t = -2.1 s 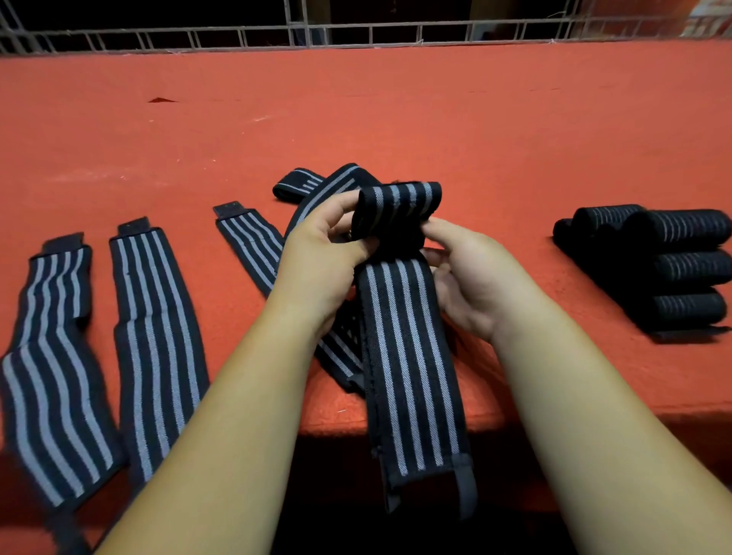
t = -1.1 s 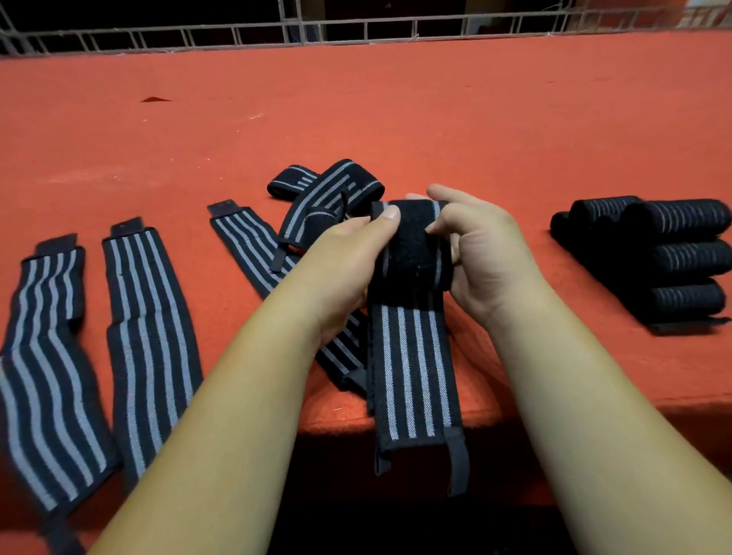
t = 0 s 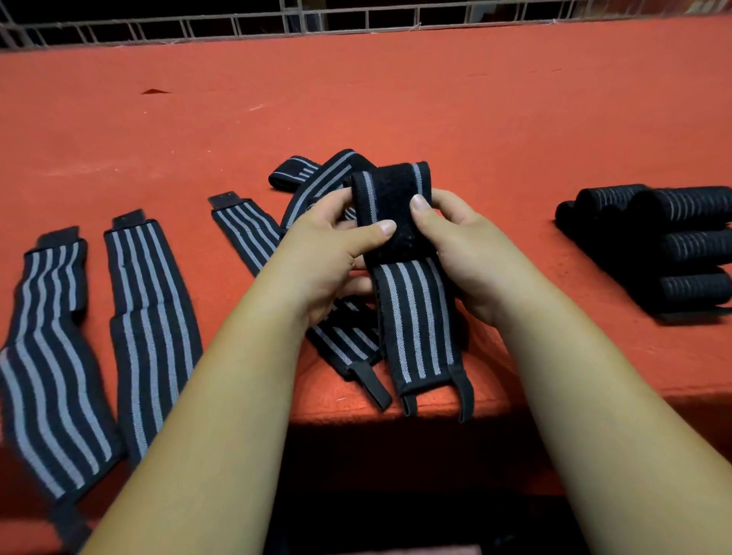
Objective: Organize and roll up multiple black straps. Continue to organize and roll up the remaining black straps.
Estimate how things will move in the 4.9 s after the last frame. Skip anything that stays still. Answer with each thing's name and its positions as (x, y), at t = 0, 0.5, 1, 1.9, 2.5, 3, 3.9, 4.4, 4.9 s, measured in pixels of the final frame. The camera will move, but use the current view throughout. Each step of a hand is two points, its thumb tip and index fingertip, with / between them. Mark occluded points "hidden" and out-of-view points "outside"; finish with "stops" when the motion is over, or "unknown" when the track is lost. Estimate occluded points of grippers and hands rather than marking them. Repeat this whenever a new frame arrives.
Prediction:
black grey-striped wrist strap pair: (403, 246) (403, 230) (426, 231) (517, 233) (552, 244) (551, 265) (530, 251) stops
black grey-striped wrist strap: (326, 177) (326, 177) (326, 177) (326, 177) (326, 177) (326, 177) (326, 177) (392, 198) (441, 194)
black grey-striped wrist strap: (336, 226) (336, 226) (336, 226) (336, 226) (336, 226) (336, 226) (343, 222) (338, 189) (341, 223)
left hand: (392, 228)/(389, 195) (380, 239)/(381, 193) (374, 210)/(376, 195) (503, 235)/(508, 221) (538, 253)/(532, 265) (496, 259)/(493, 270) (319, 230)/(330, 241) (347, 249)/(342, 192) (311, 251)/(333, 244)
right hand: (410, 199)/(398, 199) (449, 164)/(396, 215) (446, 211)/(432, 213) (546, 248)/(511, 225) (581, 247)/(559, 225) (545, 217)/(514, 185) (347, 249)/(356, 222) (416, 188)/(394, 192) (449, 200)/(456, 198)

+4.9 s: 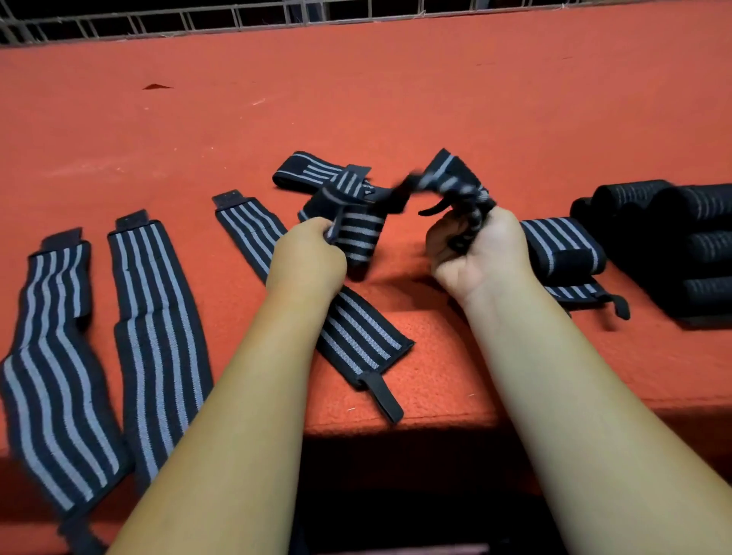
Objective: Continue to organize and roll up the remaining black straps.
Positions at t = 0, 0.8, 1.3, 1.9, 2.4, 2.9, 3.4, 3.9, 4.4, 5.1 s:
black grey-striped wrist strap: (452, 192) (416, 198) (383, 230) (386, 244) (388, 251) (334, 263) (251, 278) (184, 277) (170, 313) (206, 344)
left hand: (318, 252)/(340, 246) (371, 211)/(349, 154) (356, 180)/(353, 178) (353, 178)/(348, 167) (327, 161)/(329, 189) (241, 155)/(253, 166) (153, 155)/(178, 169) (61, 179)/(81, 186) (73, 172)/(84, 182) (130, 233)/(109, 235)
right hand: (461, 199)/(469, 198) (415, 215)/(409, 213) (393, 243)/(392, 271) (385, 207)/(386, 214) (375, 209)/(379, 238) (361, 285)/(343, 284) (288, 320)/(273, 272) (149, 362)/(151, 297) (152, 342)/(164, 352) (152, 308)/(170, 291)

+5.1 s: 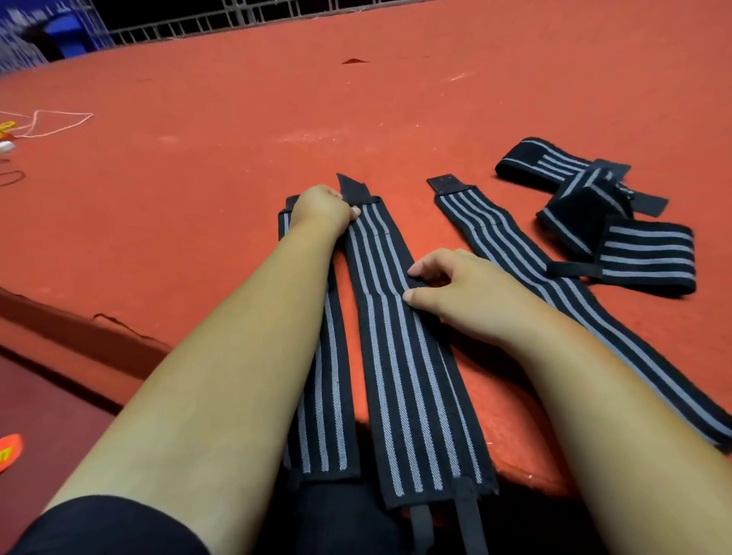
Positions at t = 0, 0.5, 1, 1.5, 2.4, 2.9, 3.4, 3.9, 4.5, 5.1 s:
black grey-striped wrist strap: (398, 326) (401, 322) (455, 311) hidden outside outside outside outside outside outside
black grey-striped wrist strap: (383, 338) (395, 337) hidden hidden hidden outside outside outside outside outside
left hand: (357, 207)/(340, 206) (367, 195)/(361, 192) (528, 101)/(523, 123) unknown
right hand: (400, 294)/(408, 277) (425, 270)/(424, 267) (599, 90)/(619, 44) unknown

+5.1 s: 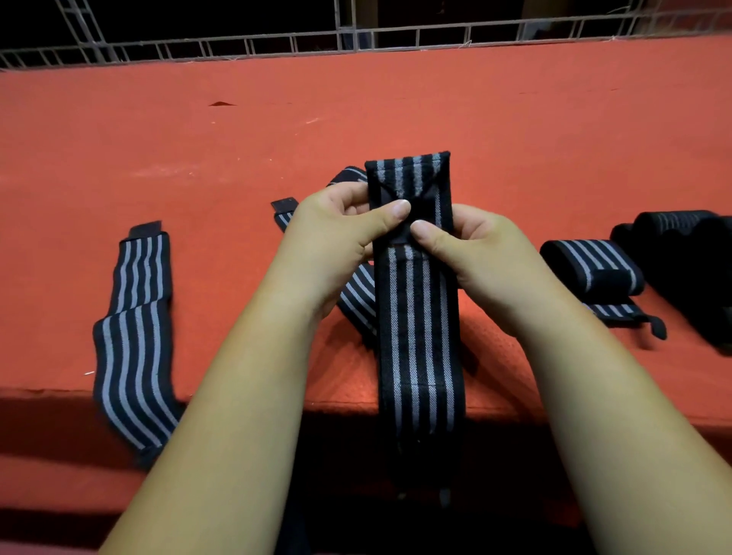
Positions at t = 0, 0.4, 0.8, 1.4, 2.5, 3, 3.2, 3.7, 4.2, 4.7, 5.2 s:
black grey-striped wrist strap: (416, 292) (415, 291) (420, 298) (420, 306) (421, 285) (418, 276) (425, 282) (430, 272) (420, 265) (418, 243) (452, 247)
black grey-striped wrist strap: (416, 292) (415, 291) (420, 298) (420, 306) (421, 285) (418, 276) (425, 282) (430, 272) (420, 265) (418, 243) (452, 247)
left hand: (400, 217)/(400, 199) (399, 229)/(395, 214) (390, 237)/(399, 210) (381, 226)/(401, 220) (418, 249)/(419, 235) (392, 260)/(402, 213) (379, 265)/(411, 214) (411, 210)/(398, 198) (407, 242)/(401, 228) (398, 251)/(397, 207) (404, 244)/(417, 218)
right hand: (419, 229)/(405, 224) (421, 222)/(417, 240) (428, 248)/(414, 230) (427, 236)/(408, 231) (432, 221)/(431, 208) (466, 185)/(405, 229) (441, 211)/(408, 226) (441, 247)/(428, 230) (432, 236)/(412, 236) (448, 204)/(419, 239) (469, 234)/(452, 235)

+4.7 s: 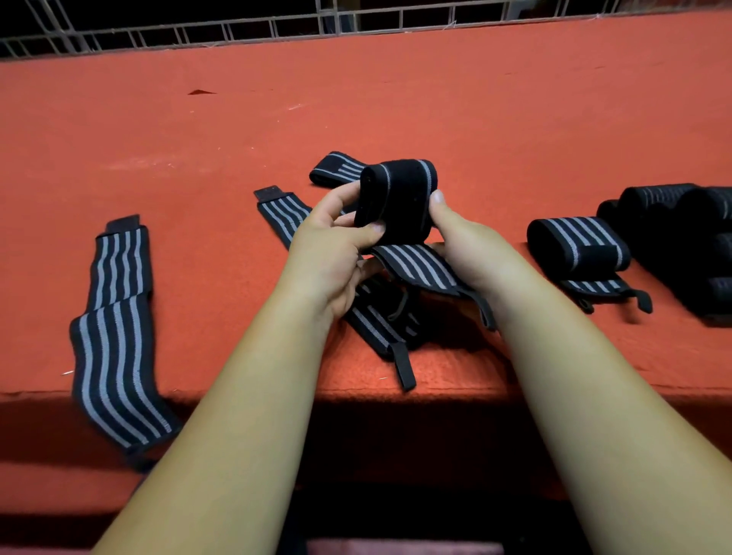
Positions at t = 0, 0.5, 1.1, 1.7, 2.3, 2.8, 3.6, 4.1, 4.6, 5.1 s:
black grey-striped wrist strap: (400, 223) (434, 227) (495, 235) (485, 251) (498, 249) stops
black grey-striped wrist strap: (400, 223) (434, 227) (495, 235) (485, 251) (498, 249) stops
black grey-striped wrist strap: (352, 199) (352, 199) (352, 199) (352, 199) (389, 198) (385, 253) (342, 292) (288, 246) (338, 276) (350, 281)
left hand: (383, 235)/(380, 190) (389, 227)/(402, 200) (480, 246)/(487, 258) (459, 241)/(458, 243) (391, 220)/(395, 218) (364, 296)/(388, 293) (336, 170)/(344, 201) (260, 144)/(282, 188) (228, 145)/(267, 183) (272, 142)/(277, 162)
right hand: (433, 183)/(405, 222) (455, 215)/(438, 216) (530, 241)/(522, 230) (517, 234)/(511, 198) (423, 200)/(415, 222) (404, 191)/(374, 232) (385, 249)/(317, 218) (320, 190)/(324, 228) (323, 223)/(303, 255) (380, 288)/(360, 251)

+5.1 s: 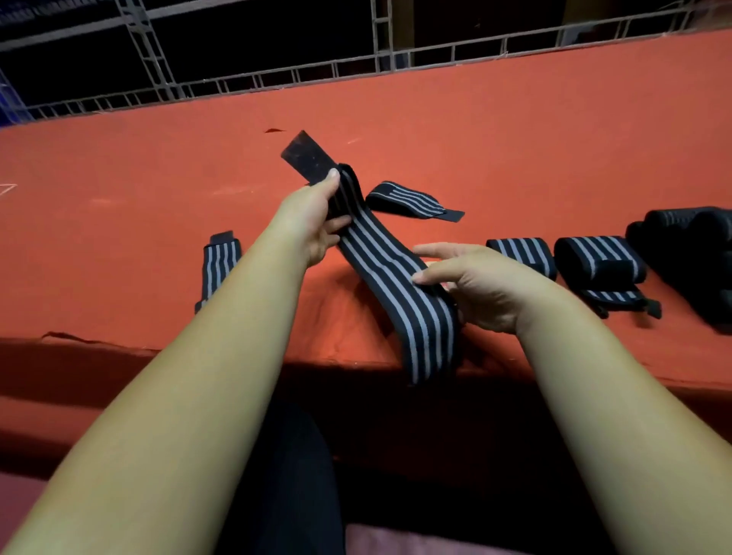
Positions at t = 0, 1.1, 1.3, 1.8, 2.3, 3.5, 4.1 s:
black grey-striped wrist strap: (395, 275) (385, 267) (378, 262) (381, 279) (383, 275) (362, 156) (406, 256)
black grey-striped wrist strap: (387, 293) (387, 293) (387, 293) (387, 293) (378, 272) hidden (385, 258)
left hand: (341, 176)/(342, 190) (344, 195)/(345, 202) (332, 194)/(332, 199) (330, 215)/(333, 211) (341, 208)/(334, 200) outside (384, 145)/(399, 131)
right hand: (417, 284)/(403, 257) (396, 264)/(398, 270) (383, 251)/(390, 253) (367, 261)/(386, 247) (372, 256)/(385, 246) outside (426, 146)/(406, 143)

